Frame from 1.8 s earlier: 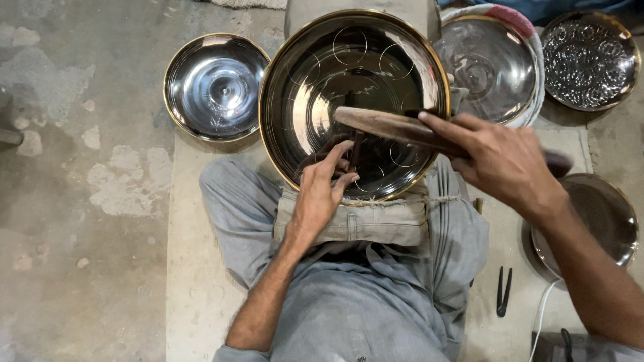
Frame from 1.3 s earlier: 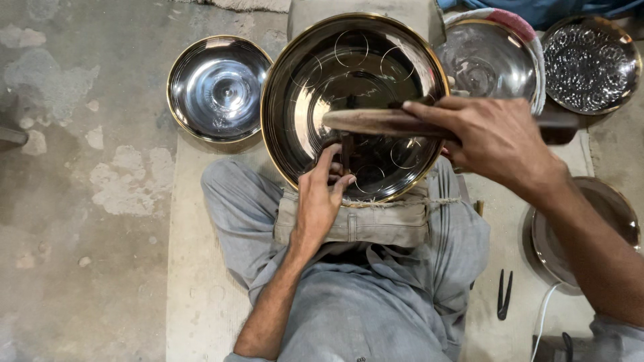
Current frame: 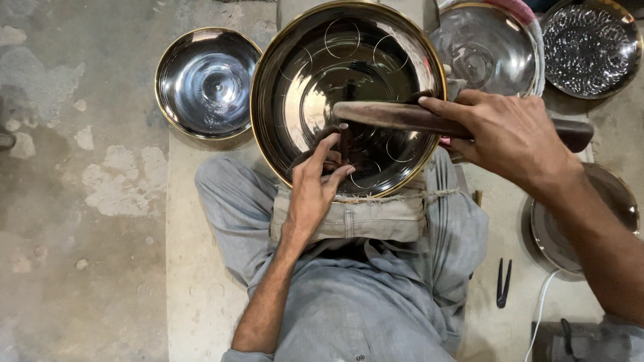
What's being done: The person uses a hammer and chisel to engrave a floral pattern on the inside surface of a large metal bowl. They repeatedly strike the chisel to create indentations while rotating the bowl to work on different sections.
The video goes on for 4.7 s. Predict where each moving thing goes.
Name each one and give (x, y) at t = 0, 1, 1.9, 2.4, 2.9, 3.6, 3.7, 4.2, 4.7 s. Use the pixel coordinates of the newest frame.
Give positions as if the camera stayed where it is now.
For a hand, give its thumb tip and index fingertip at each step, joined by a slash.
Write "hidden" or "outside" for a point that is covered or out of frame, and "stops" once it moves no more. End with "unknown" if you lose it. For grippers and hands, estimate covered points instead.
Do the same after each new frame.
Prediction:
wooden mallet stick: (458, 122) (436, 103) (449, 107) (448, 109) (449, 111) (452, 136) (435, 126) (453, 146) (459, 166)
small dark metal chisel: (344, 146) (337, 148) (337, 149) (337, 150) (340, 149) (354, 150) (358, 147) (372, 157) (354, 135)
left hand: (349, 165)/(339, 132) (348, 169)/(333, 138) (347, 170)/(330, 138) (349, 171)/(330, 140) (350, 169)/(333, 138) (357, 173)/(351, 137) (358, 176)/(354, 137) (361, 181)/(372, 144) (350, 163)/(356, 129)
right hand: (446, 153)/(430, 105) (436, 130)/(412, 80) (444, 111)/(402, 92) (435, 119)/(399, 96) (441, 140)/(409, 100) (460, 157)/(434, 121) (456, 152)/(441, 107) (459, 181)/(466, 133) (461, 197)/(475, 158)

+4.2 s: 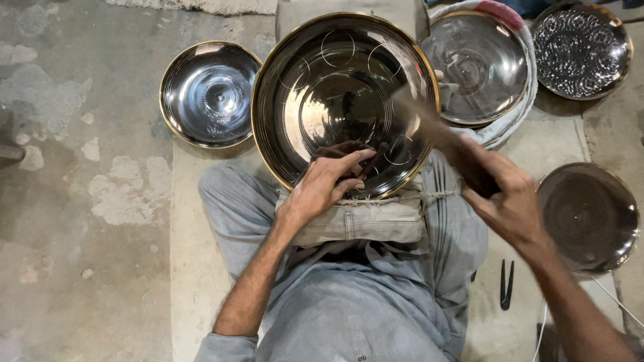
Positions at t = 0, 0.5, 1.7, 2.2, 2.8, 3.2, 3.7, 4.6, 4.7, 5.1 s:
wooden mallet stick: (451, 149) (458, 168) (458, 121) (446, 149) (441, 135) (450, 127) (427, 114) (485, 162) (503, 153) (451, 156)
small dark metal chisel: (371, 162) (353, 141) (359, 148) (367, 154) (349, 147) (332, 146) (337, 146) (355, 135) (359, 139) (374, 154)
left hand: (361, 186)/(371, 149) (351, 168)/(355, 134) (352, 170)/(360, 136) (353, 174)/(371, 142) (348, 166)/(347, 132) (343, 160)/(327, 132) (345, 163)/(330, 134) (347, 157)/(352, 124) (352, 162)/(358, 128) (354, 170)/(380, 142)
right hand: (458, 183)/(463, 136) (461, 199)/(473, 160) (434, 173)/(446, 147) (452, 182)/(462, 138) (449, 162)/(444, 116) (438, 149)/(415, 113) (443, 147)/(426, 96) (451, 190)/(466, 161) (451, 186)/(463, 163) (433, 201)/(457, 165)

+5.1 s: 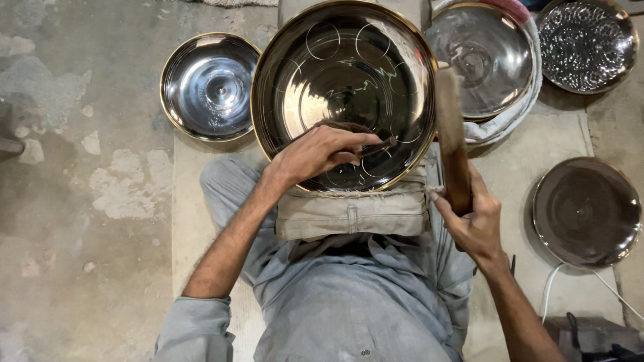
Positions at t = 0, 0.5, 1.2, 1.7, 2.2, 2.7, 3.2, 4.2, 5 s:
wooden mallet stick: (454, 151) (430, 179) (435, 165) (469, 137) (435, 147) (443, 124) (448, 102) (459, 107) (410, 85)
small dark metal chisel: (376, 148) (378, 157) (375, 150) (369, 141) (365, 142) (345, 136) (331, 136) (325, 136) (323, 136)
left hand: (356, 165)/(382, 136) (358, 169)/(385, 147) (354, 164)/(378, 139) (356, 161)/(369, 127) (355, 160)/(370, 129) (344, 151)/(342, 119) (340, 151)/(324, 121) (339, 149)/(322, 128) (338, 151)/(316, 127)
right hand: (434, 196)/(459, 159) (441, 208)/(455, 184) (446, 201)/(458, 171) (456, 179)/(481, 138) (458, 176)/(457, 140) (455, 143)/(444, 112) (438, 124)/(411, 90) (437, 140)/(422, 93) (411, 110)/(386, 67)

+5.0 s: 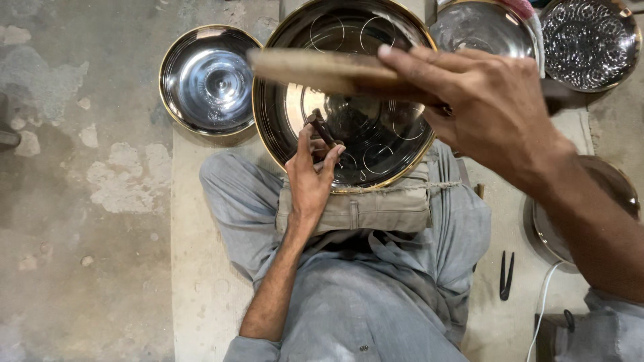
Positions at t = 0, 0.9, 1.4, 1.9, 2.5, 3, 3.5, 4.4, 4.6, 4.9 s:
wooden mallet stick: (413, 80) (444, 91) (455, 112) (451, 132) (487, 135) (443, 117) (503, 106) (447, 129) (452, 120) (451, 138)
small dark metal chisel: (324, 132) (335, 131) (343, 131) (356, 135) (371, 141) (336, 126) (351, 130) (364, 136) stops
left hand: (339, 146)/(316, 123) (345, 150)/(328, 121) (344, 149)/(337, 116) (351, 155)/(354, 120) (357, 161)/(373, 128) (340, 150)/(331, 112) (354, 156)/(347, 118) (356, 158)/(363, 121) stops
right hand: (414, 106)/(389, 61) (441, 103)/(427, 67) (444, 138)/(427, 97) (451, 145)/(437, 115) (464, 169)/(494, 126) (423, 152)/(442, 136) (432, 150)/(452, 131) (462, 166)/(466, 124) (460, 160)/(468, 107) (470, 162)/(454, 126)

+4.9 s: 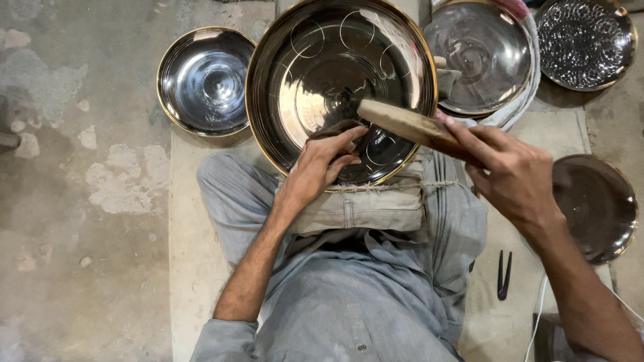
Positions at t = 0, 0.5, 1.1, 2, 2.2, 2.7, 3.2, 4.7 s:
wooden mallet stick: (448, 138) (453, 131) (427, 86) (451, 94) (449, 97) (453, 91) (454, 91) (439, 147)
small dark metal chisel: (364, 140) (360, 138) (338, 135) (328, 144) (326, 139) (328, 147) (330, 146) (362, 149)
left hand: (355, 158)/(364, 124) (355, 159)/(360, 123) (344, 157)/(331, 126) (345, 160)/(320, 134) (343, 156)/(323, 131) (344, 159)/(321, 135) (348, 159)/(321, 133) (362, 167)/(372, 131)
right hand: (467, 161)/(451, 126) (460, 148)/(445, 115) (438, 107)/(421, 65) (431, 98)/(395, 84) (432, 123)/(406, 83) (422, 93)/(381, 87) (423, 92)/(383, 81) (465, 178)/(454, 136)

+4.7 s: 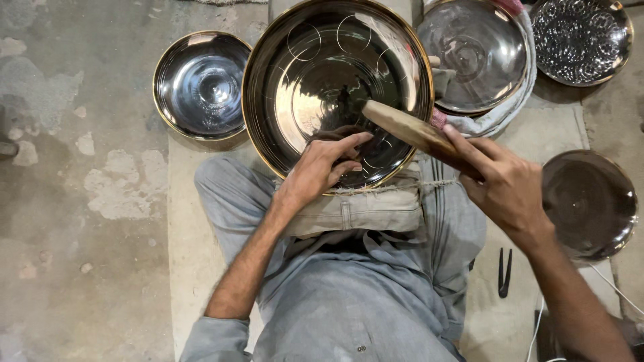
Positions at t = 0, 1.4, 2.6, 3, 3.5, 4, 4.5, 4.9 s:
wooden mallet stick: (438, 146) (434, 88) (427, 189) (426, 200) (431, 193) (441, 185) (453, 156) (456, 105)
small dark metal chisel: (360, 149) (362, 136) (383, 169) (382, 174) (387, 173) (385, 161) (369, 141) (358, 134)
left hand: (361, 167)/(369, 131) (352, 160)/(365, 121) (365, 172)/(399, 161) (365, 164)/(402, 162) (365, 172)/(394, 161) (361, 170)/(389, 151) (355, 160)/(369, 131) (351, 158)/(355, 126)
right hand: (464, 175)/(452, 134) (410, 130)/(437, 103) (436, 204)/(451, 193) (432, 212)/(443, 197) (435, 215)/(445, 196) (445, 212)/(456, 192) (448, 192)/(472, 159) (464, 162)/(478, 101)

